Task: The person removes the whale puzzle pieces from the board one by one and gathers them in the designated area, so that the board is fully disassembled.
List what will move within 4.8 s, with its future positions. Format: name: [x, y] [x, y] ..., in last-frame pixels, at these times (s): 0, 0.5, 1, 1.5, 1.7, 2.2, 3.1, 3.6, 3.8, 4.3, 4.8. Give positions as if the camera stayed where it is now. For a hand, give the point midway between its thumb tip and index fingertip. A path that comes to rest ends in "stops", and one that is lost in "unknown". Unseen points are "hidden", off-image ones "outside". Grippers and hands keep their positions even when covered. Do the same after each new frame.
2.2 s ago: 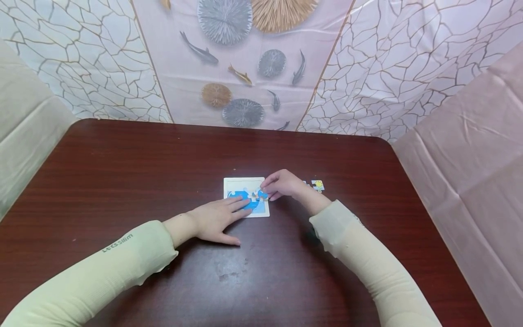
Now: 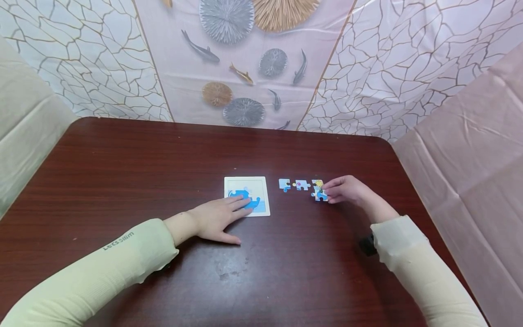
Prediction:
right hand: [327, 191] [329, 195] [328, 191] [308, 182] [295, 180] [271, 181] [256, 186] stops

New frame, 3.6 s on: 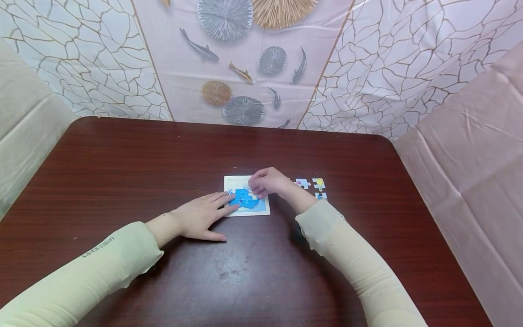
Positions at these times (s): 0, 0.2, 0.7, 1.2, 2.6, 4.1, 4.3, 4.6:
blue cross-shaped puzzle piece: [246, 193] [246, 194] [246, 193] [246, 193] [256, 192] [299, 194] [302, 195] [304, 197]
right hand: [254, 184] [253, 184] [252, 186] [252, 187] [263, 184] [306, 186] [309, 187] [311, 189]

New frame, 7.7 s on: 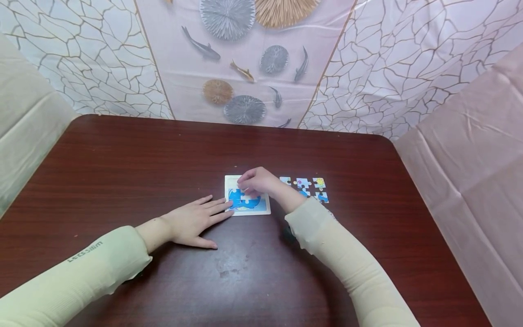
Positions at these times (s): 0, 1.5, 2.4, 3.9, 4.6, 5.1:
blue whale-head puzzle piece: [235, 193] [235, 194] [235, 193] [276, 189] [288, 194] [288, 196]
right hand: [243, 185] [244, 187] [244, 187] [283, 184] [296, 188] [296, 190]

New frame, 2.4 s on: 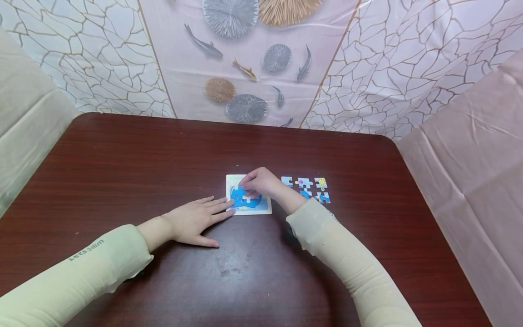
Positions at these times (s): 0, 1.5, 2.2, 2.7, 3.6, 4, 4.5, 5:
blue whale-head puzzle piece: [237, 193] [277, 189] [289, 194] [290, 196] stops
right hand: [246, 187] [285, 184] [298, 188] [298, 190] [283, 186] [272, 187] [266, 190] [264, 191]

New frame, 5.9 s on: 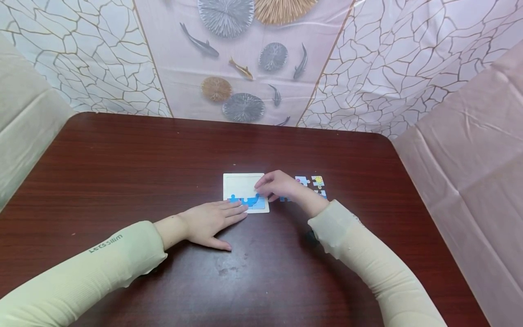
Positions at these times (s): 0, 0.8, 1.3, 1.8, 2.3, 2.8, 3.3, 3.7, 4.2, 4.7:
light blue corner puzzle piece: [259, 203] [259, 203] [261, 203] [274, 198] [291, 197] [309, 200] [322, 209] [324, 211] stops
right hand: [261, 190] [261, 194] [265, 195] [277, 190] [296, 189] [314, 192] [326, 200] [328, 202] [328, 200] [301, 189]

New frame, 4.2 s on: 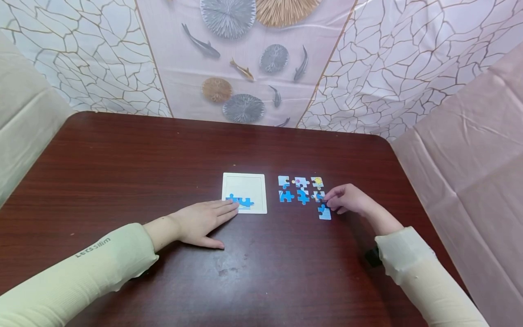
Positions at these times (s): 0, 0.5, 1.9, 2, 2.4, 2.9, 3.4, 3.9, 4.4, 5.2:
blue whale-belly puzzle piece: [245, 203] [245, 203] [245, 203] [245, 203] [245, 203] [245, 203] [245, 202] [253, 203] [272, 202] [296, 206]
right hand: [328, 201] [301, 190] [253, 193] [252, 193] [251, 194] [250, 195] [251, 197] [260, 196] [278, 195] [302, 198]

